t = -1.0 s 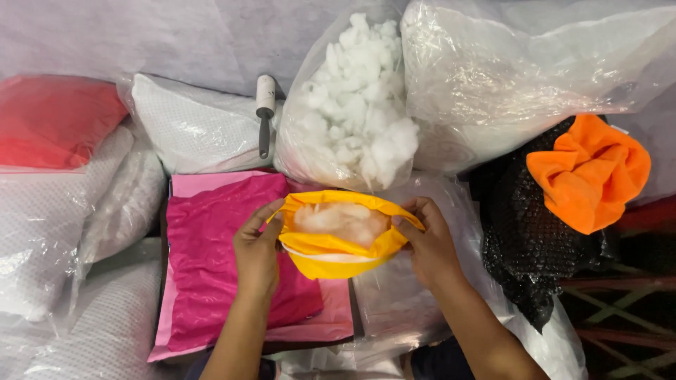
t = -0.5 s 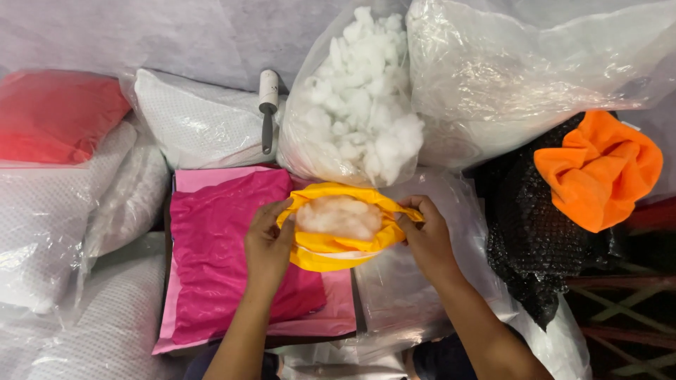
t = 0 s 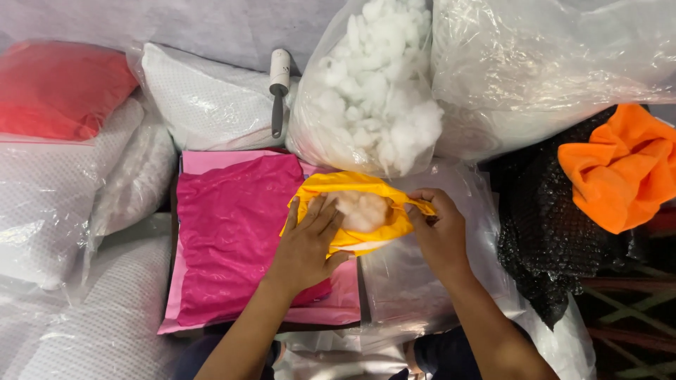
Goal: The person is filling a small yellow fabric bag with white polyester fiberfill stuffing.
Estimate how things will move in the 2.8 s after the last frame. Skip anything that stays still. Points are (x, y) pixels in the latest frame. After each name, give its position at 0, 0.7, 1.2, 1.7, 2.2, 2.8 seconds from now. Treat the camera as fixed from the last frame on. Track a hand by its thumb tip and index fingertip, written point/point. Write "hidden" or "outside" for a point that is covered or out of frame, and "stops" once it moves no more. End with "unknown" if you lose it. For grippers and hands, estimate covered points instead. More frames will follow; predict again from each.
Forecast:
small yellow fabric bag: (352, 214) (341, 210) (341, 209) (341, 207) (340, 212) (338, 213)
left hand: (352, 255)/(342, 213) (330, 238)/(337, 210) (331, 233)/(329, 207) (327, 225)/(332, 205) (339, 231)/(281, 167) (286, 198)/(252, 164)
right hand: (411, 203)/(413, 196) (362, 223)/(352, 201) (369, 222)/(357, 202) (372, 221)/(363, 205) (371, 227)/(369, 204) (329, 117)/(328, 109)

